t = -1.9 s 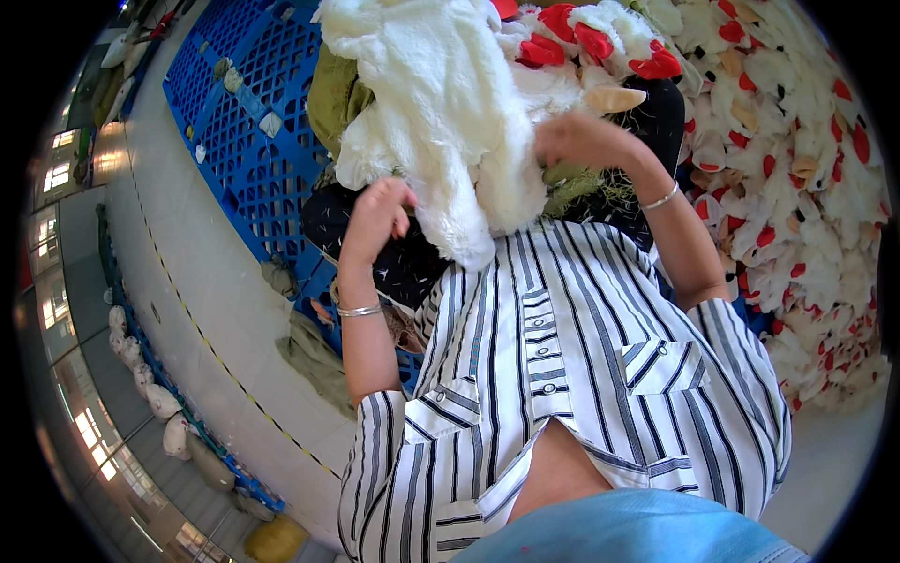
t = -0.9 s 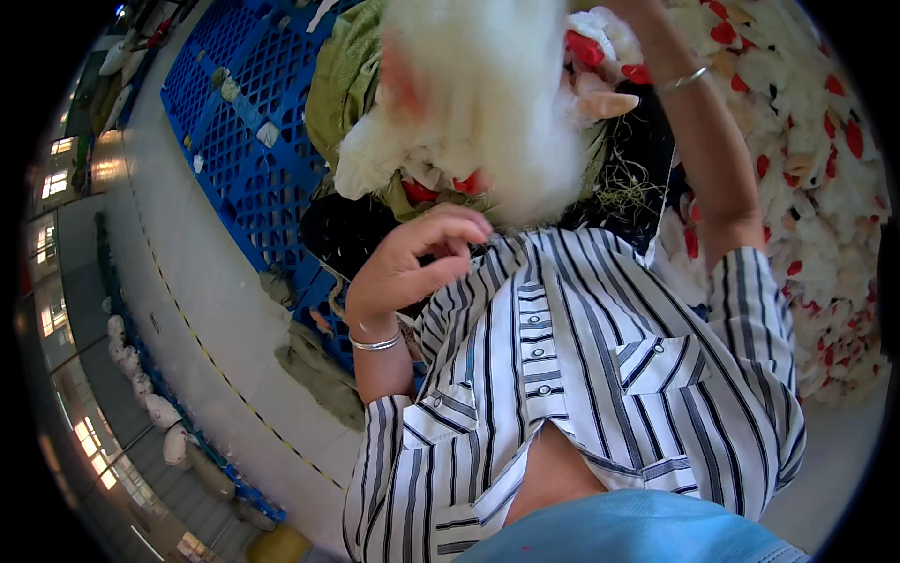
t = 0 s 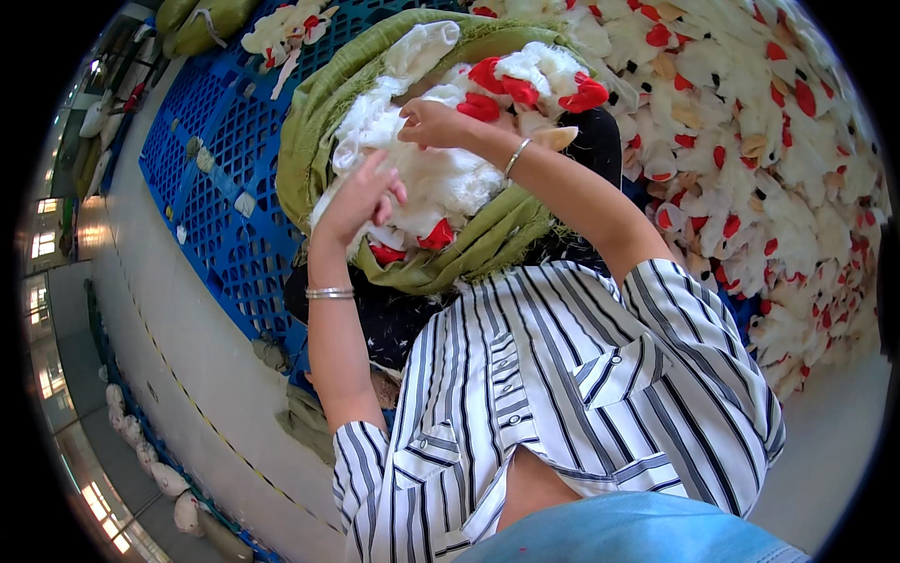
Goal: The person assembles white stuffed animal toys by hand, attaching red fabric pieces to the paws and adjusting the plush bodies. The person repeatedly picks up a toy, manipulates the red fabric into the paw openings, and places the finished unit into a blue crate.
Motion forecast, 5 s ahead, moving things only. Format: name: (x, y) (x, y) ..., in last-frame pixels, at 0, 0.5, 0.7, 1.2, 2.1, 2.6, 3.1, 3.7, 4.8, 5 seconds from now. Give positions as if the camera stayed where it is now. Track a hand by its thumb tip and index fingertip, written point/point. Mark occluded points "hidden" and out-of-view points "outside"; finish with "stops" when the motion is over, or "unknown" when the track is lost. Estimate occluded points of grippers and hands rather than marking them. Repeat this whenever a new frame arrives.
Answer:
white plush lamb skin with red paws: (439, 183) (396, 185) (387, 170) (448, 257) (406, 227) (417, 213) (409, 195) (486, 244) (425, 226) (422, 229)
left hand: (394, 170)/(392, 155) (423, 208)/(427, 188) (376, 195)/(401, 185) (373, 195)/(398, 181) (431, 291)/(433, 250) (432, 256)/(418, 218) (448, 270)/(427, 227) (411, 254)/(383, 143) (280, 296)/(286, 308) (287, 291)/(290, 296)
right hand: (398, 137)/(403, 119) (380, 158)/(393, 138) (394, 190)/(402, 179) (471, 388)/(475, 362) (456, 162)/(419, 168) (450, 157)/(433, 148) (438, 189)/(441, 157) (448, 150)/(424, 149) (495, 59)/(483, 53) (503, 60)/(481, 61)

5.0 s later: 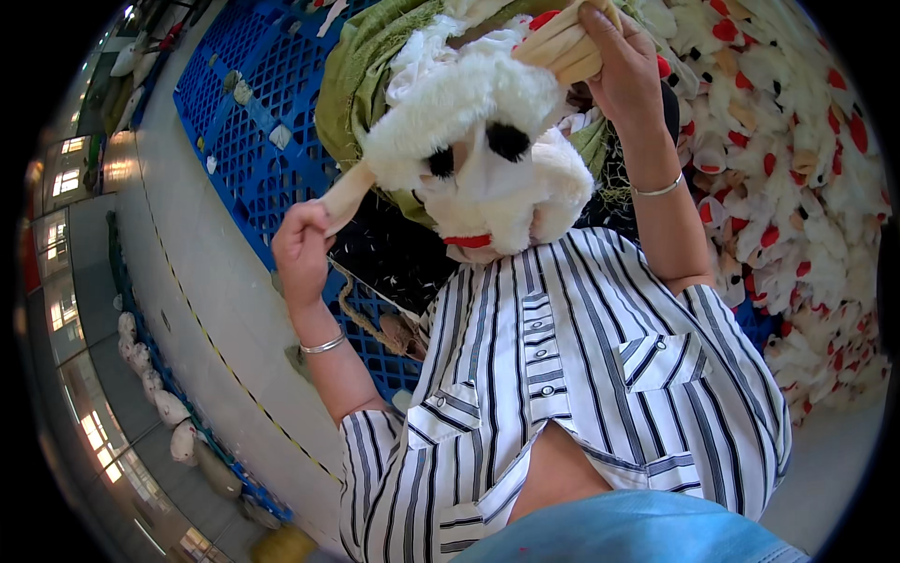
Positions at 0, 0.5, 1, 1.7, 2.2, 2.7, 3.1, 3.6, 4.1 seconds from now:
white plush lamb skin with red paws: (485, 155) (501, 163) (471, 158) (470, 153) (476, 116) (464, 153) (464, 151) (478, 132) (474, 137)
left hand: (319, 214)/(322, 219) (456, 132)/(451, 116) (400, 91)/(409, 79) (396, 94)/(421, 90) (317, 31)/(310, 25) (379, 84)/(392, 84) (349, 95)/(364, 90) (430, 73)/(412, 64) (398, 89)/(403, 72)
right hand: (588, 6)/(564, 2) outside (488, 149)/(484, 135) (481, 169)/(467, 143) (643, 46)/(595, 9) (458, 135)/(443, 108) (440, 98)/(443, 88) (456, 48)/(447, 44) (423, 57)/(416, 52)

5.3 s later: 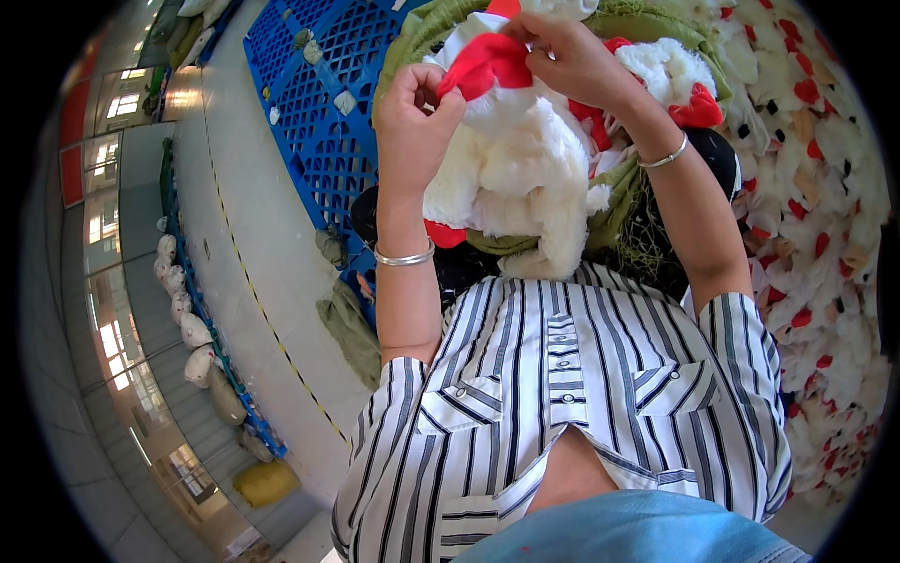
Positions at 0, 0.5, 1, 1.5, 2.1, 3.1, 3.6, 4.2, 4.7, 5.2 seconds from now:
white plush lamb skin with red paws: (509, 158) (523, 144) (519, 157) (523, 169) (521, 157) (526, 165) (523, 168) (527, 159) (516, 145) (516, 155)
left hand: (458, 91)/(448, 86) (475, 165)/(455, 133) (391, 92)/(400, 71) (428, 65)/(434, 56) (421, 87)/(431, 73) (452, 83)/(450, 80) (478, 105)/(474, 83) (493, 113)/(484, 104) (440, 99)/(432, 104) (452, 73)/(440, 73)
right hand: (530, 58)/(504, 39) (604, 6)/(584, 4) (504, 65)/(519, 65) (494, 77)/(481, 64) (535, 23)/(543, 21) (486, 103)/(490, 112) (493, 116)/(497, 128) (507, 112)/(510, 124) (504, 88)/(490, 66) (505, 69)/(495, 63)

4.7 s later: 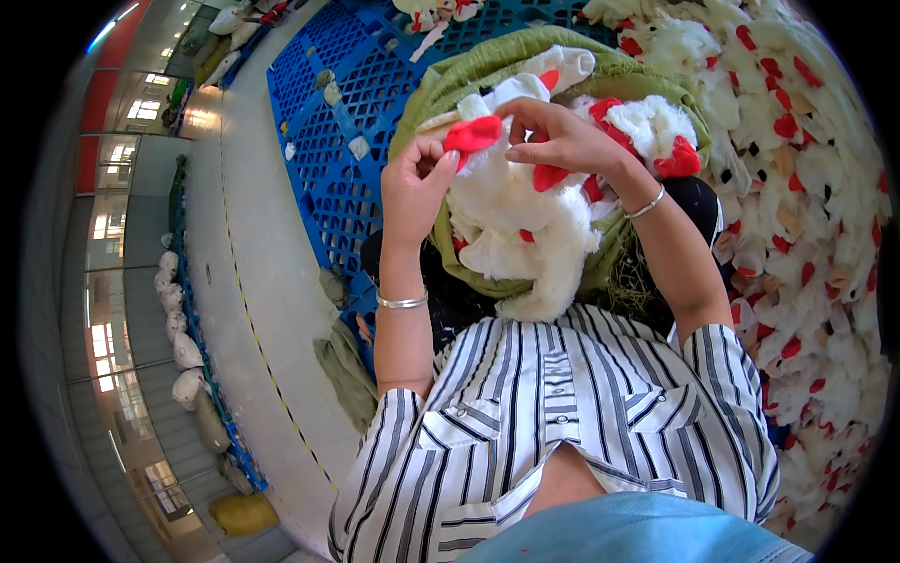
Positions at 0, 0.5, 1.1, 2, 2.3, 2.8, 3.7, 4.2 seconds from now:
white plush lamb skin with red paws: (520, 200) (520, 208) (462, 216) hidden hidden hidden hidden hidden
white plush lamb skin with red paws: hidden hidden hidden (520, 169) (526, 176) (503, 159) (493, 174) (455, 194)
left hand: (458, 155)/(451, 158) (472, 134)/(461, 132) (220, 202)/(215, 178) (456, 145)/(467, 139) (471, 164)/(477, 151) (484, 214)/(468, 191) (535, 216)/(535, 192) (368, 138)/(370, 110)
right hand: (513, 150)/(502, 129) (515, 133)/(506, 126) (553, 132)/(536, 112) (598, 128)/(599, 114) (550, 107)/(560, 99) (466, 263)/(455, 250) (512, 97)/(503, 106) (519, 169)/(505, 179)

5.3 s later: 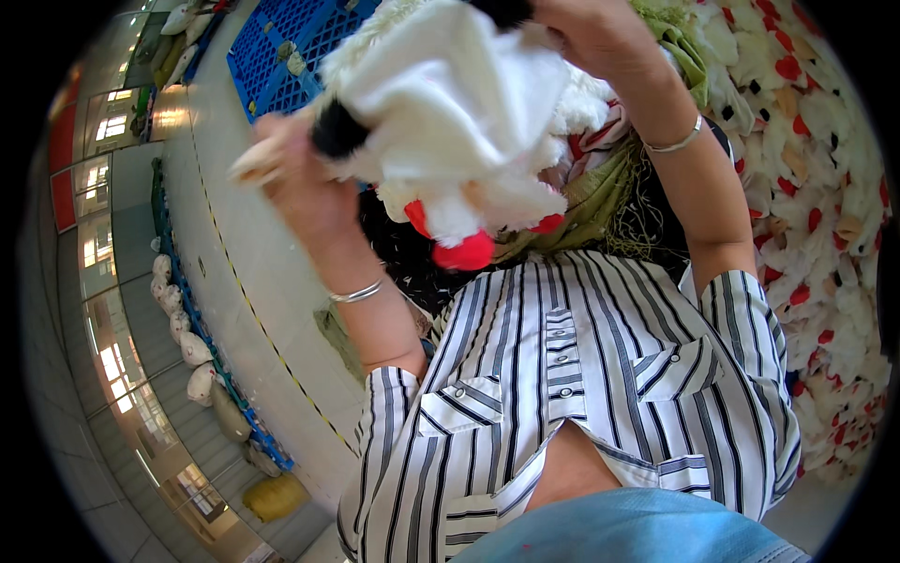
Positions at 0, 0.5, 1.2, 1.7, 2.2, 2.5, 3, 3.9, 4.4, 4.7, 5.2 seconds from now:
white plush lamb skin with red paws: (457, 120) (470, 149) (502, 172) (487, 164) (485, 169) (485, 169) (488, 154) (442, 163) (480, 185) (478, 185) (478, 177)
left hand: (293, 126)/(292, 127) (287, 162)/(290, 153) (498, 124)/(482, 84) (405, 80)/(405, 75) (386, 86)/(386, 82) (391, 81)/(389, 80) (409, 68)/(413, 71) (370, 94)/(376, 75) (428, 101)/(425, 84) (411, 92)/(398, 87) (388, 74)/(389, 73)
right hand: outside outside (471, 16)/(475, 26) (451, 81)/(459, 78) (449, 101)/(451, 88) (444, 118)/(446, 102) (460, 30)/(465, 71) (476, 150)/(461, 145) (470, 128)/(470, 114) (451, 125)/(455, 107) (458, 79)/(451, 85)

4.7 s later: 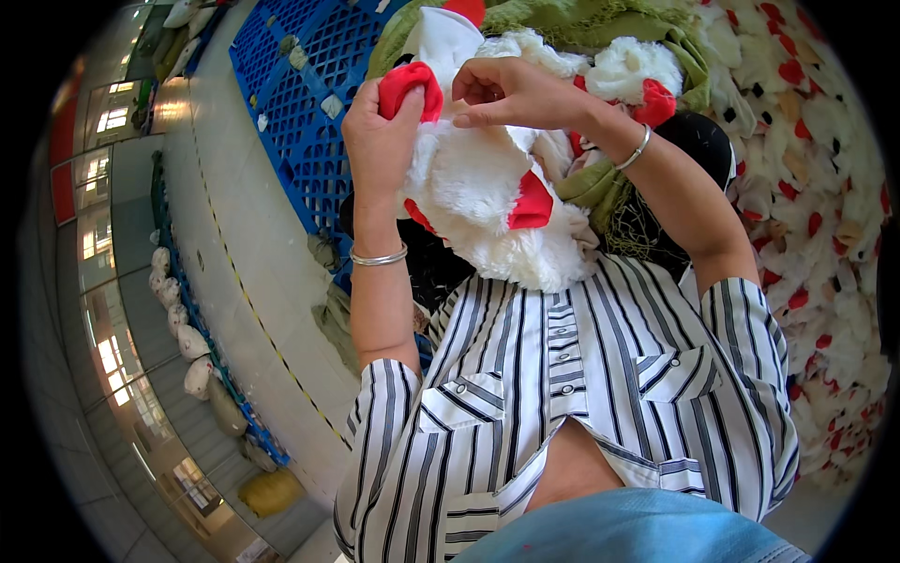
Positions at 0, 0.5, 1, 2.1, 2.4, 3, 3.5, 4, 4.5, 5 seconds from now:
white plush lamb skin with red paws: (485, 183) (487, 175) (499, 178) (492, 176) (471, 162) (454, 149) (420, 113) (494, 168) (497, 167) (505, 170)
left hand: (420, 88)/(407, 82) (399, 69)/(400, 69) (441, 82)/(439, 82) (393, 97)/(403, 78) (291, 110)/(280, 71) (261, 179)/(247, 165) (200, 169)/(191, 166) (451, 72)/(435, 57) (459, 75)/(445, 64) (465, 71)/(446, 60)
right hand: (460, 122)/(463, 104) (468, 76)/(461, 82) (463, 75)/(456, 79) (462, 89)/(447, 84) (464, 92)/(473, 89) (540, 40)/(533, 30) outside (498, 45)/(470, 36) (511, 5)/outside (451, 73)/(459, 67)

